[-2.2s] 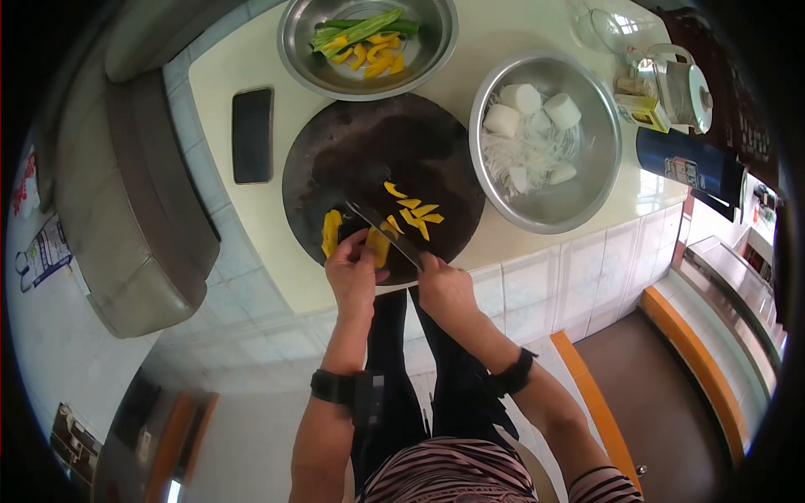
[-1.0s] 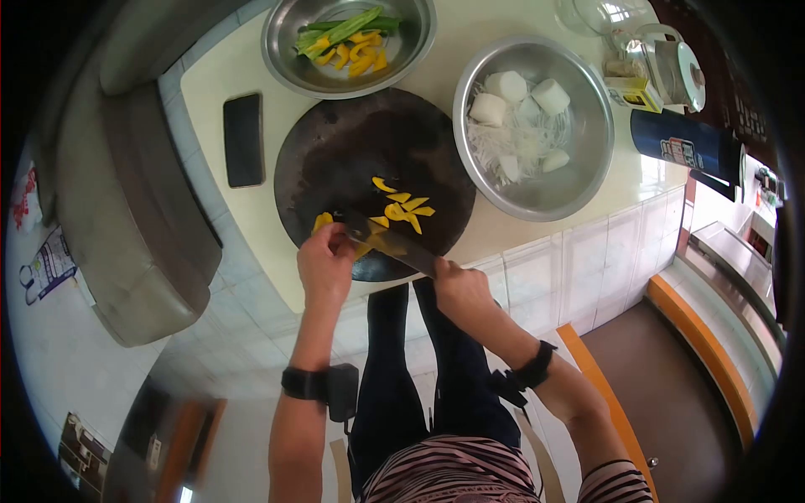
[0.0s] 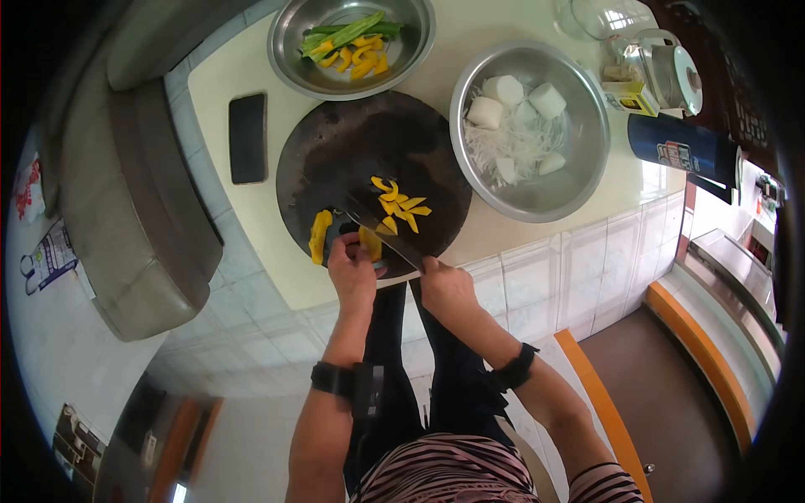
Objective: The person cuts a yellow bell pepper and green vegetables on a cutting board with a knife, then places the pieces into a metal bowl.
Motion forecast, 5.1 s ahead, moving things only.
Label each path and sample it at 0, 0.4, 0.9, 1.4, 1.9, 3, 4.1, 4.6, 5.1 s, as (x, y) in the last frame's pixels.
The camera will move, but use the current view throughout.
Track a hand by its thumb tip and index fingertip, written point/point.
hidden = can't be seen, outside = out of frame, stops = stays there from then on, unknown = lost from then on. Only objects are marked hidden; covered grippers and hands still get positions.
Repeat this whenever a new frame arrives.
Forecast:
steel cleaver with black handle: (386, 234) (406, 243) (404, 250) (374, 235) (401, 249) (394, 245) (397, 242) (393, 235) (417, 230)
yellow bell pepper strip: (370, 243) (368, 239) (366, 229) (363, 247) (387, 237) (376, 229) (376, 237) (374, 236) (369, 218)
left hand: (366, 243)/(364, 234) (366, 244)/(363, 232) (354, 227)/(347, 225) (352, 246)/(349, 240) (384, 246)/(379, 245) (372, 230)/(361, 229) (373, 239)/(369, 239) (373, 240)/(371, 242) (372, 234)/(355, 217)
right hand: (427, 277)/(430, 273) (453, 278)/(454, 273) (459, 275)/(459, 267) (426, 268)/(425, 263) (440, 284)/(444, 280) (440, 281)/(441, 275) (422, 279)/(429, 281) (417, 277)/(425, 282) (432, 271)/(436, 266)

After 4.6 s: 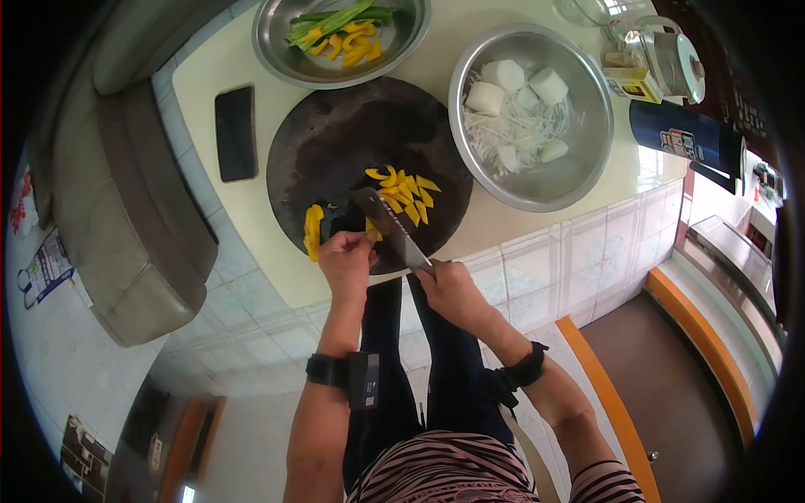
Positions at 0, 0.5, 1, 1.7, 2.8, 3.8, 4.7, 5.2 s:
steel cleaver with black handle: (392, 229) (417, 223) (434, 211) (409, 138) (397, 69) (398, 218) (396, 206) (394, 232)
yellow bell pepper strip: (372, 230) (366, 211) hidden hidden hidden hidden hidden hidden
yellow bell pepper strip: (312, 231) (312, 231) (312, 231) (312, 231) (312, 231) (361, 179) (361, 203) (353, 208)
pile of yellow pepper slices: (404, 194) (405, 192) (395, 199) (377, 138) (358, 44) stops
left hand: (371, 234)/(369, 236) (370, 228)/(351, 211) (416, 223)/(377, 164) (391, 149)/(353, 104) (306, 53)/(317, 16) (371, 196)/(359, 191) (355, 223)/(356, 203) (335, 235)/(335, 217)
right hand: (419, 272)/(426, 277) (434, 266)/(438, 260) (449, 258)/(449, 254) (417, 201)/(426, 224) (420, 149)/(423, 168) (447, 264)/(444, 241) (437, 248)/(443, 243) (458, 256)/(457, 245)

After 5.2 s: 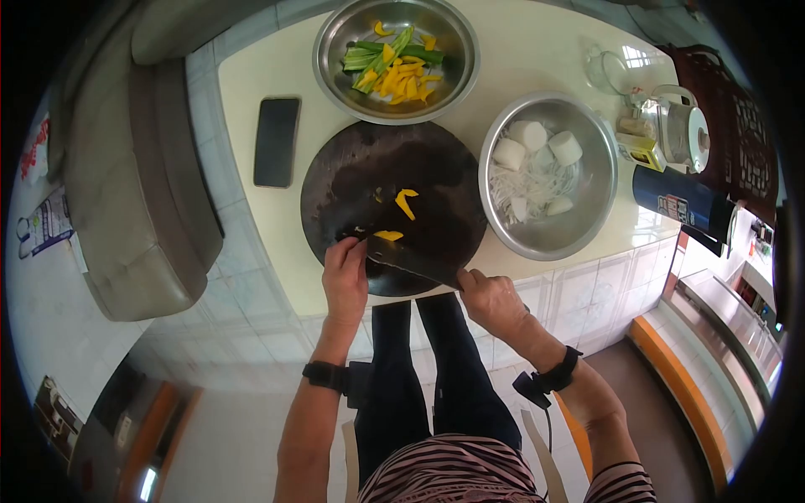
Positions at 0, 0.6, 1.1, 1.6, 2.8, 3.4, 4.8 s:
steel cleaver with black handle: (413, 262) (372, 247) (408, 259) (378, 249) (406, 281) (375, 268) (450, 188)
yellow bell pepper strip: (382, 236) (389, 244) (394, 250) hidden (376, 257) (378, 256) hidden
small handful of yellow pepper slices: (405, 202) (405, 202) (405, 202) (405, 202) (405, 202) (405, 202) (421, 149)
left hand: (358, 256)/(363, 240) (360, 256)/(364, 243) (395, 256)/(390, 259) (395, 261)/(391, 262) (371, 266)/(363, 260) (370, 269)/(365, 261) (422, 187)/(412, 148)
right hand: (466, 291)/(466, 281) (428, 273)/(427, 265) (442, 290)/(442, 285) (426, 285)/(426, 280) (454, 308)/(454, 302) (425, 297)/(424, 290) (460, 244)/(466, 268)

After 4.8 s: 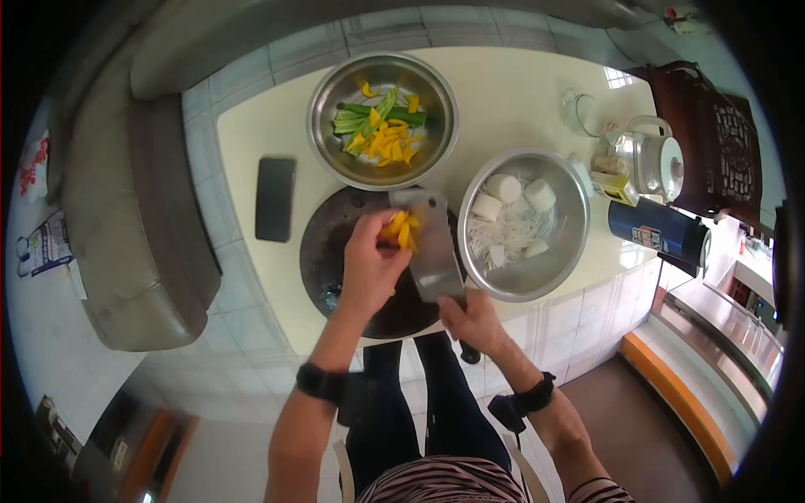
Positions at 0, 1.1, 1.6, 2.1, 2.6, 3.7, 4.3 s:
steel cleaver with black handle: (431, 249) (479, 196) (494, 200) (486, 212) (478, 215) (465, 223) (466, 223)
bunch of green pepper strips: (370, 119) (370, 119) (382, 112) (380, 117) (385, 111) (376, 99) (387, 121)
left hand: (407, 251)/(397, 216) (389, 240)/(387, 231) (346, 135)/(360, 100) (349, 145)/(354, 109) (391, 131)/(365, 115) (384, 126)/(369, 109) (383, 138)/(398, 126)
right hand: (441, 298)/(446, 318) (490, 252)/(492, 270) (505, 255)/(506, 269) (498, 267)/(493, 265) (491, 271)/(485, 265) (480, 276)/(477, 275) (480, 280)/(477, 276)

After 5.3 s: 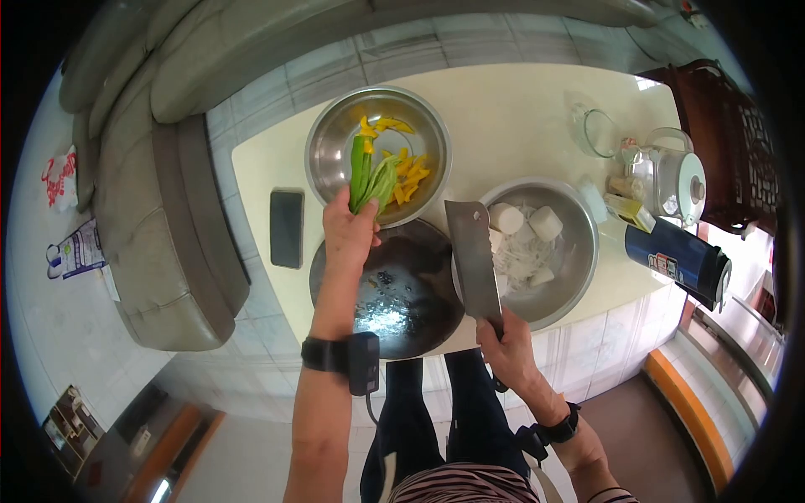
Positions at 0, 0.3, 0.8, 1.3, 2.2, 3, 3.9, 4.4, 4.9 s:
steel cleaver with black handle: (475, 264) (470, 270) (448, 319) (449, 339) (425, 328) (432, 325) (395, 334) (409, 336) (400, 344)
bunch of green pepper strips: (370, 180) (331, 181) (351, 279) stops
single green pepper strip: hidden hidden hidden hidden (417, 327) (400, 319) (373, 327) (384, 328) (391, 340)
left hand: (381, 201)/(372, 188) (338, 204)/(324, 187) (343, 298)/(331, 284) (371, 312)/(365, 297) (412, 324)/(418, 312) (386, 335)/(401, 322) (382, 347)/(386, 337) (381, 345)/(384, 333) (396, 346)/(391, 333)
right hand: (482, 322)/(480, 321) (481, 329)/(479, 321) (460, 366)/(464, 371) (450, 374)/(453, 371) (448, 372)/(451, 362) (457, 364)/(460, 359) (440, 360)/(438, 352) (437, 368)/(441, 364) (425, 375)/(429, 370)

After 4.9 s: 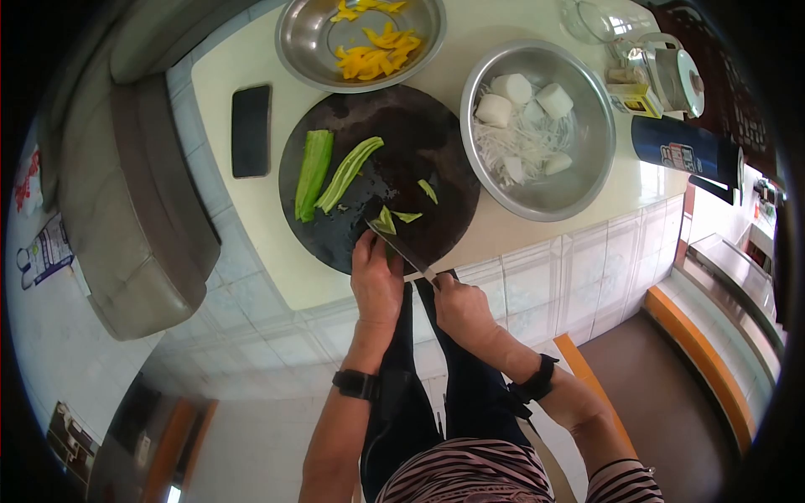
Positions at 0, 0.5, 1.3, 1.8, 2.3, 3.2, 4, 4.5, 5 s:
steel cleaver with black handle: (400, 251) (407, 250) (366, 260) (403, 241) (385, 265) (388, 265) (370, 255) (383, 263) (358, 263)
single green pepper strip: (387, 245) (363, 251) (363, 244) (351, 244) (359, 239) (365, 254) (361, 254) (359, 254) hidden
left hand: (395, 254)/(387, 234) (359, 268)/(363, 246) (353, 273)/(359, 260) (359, 261)/(355, 247) (365, 259)/(365, 249) (351, 284)/(355, 267) (359, 267)/(354, 259) (358, 266)/(346, 259) (355, 262)/(353, 259)
right hand: (437, 291)/(441, 284) (452, 290)/(454, 284) (426, 287)/(425, 279) (440, 279)/(441, 273) (426, 301)/(432, 301) (433, 292)/(434, 284) (419, 287)/(418, 278) (417, 305)/(423, 306) (401, 297)/(404, 292)

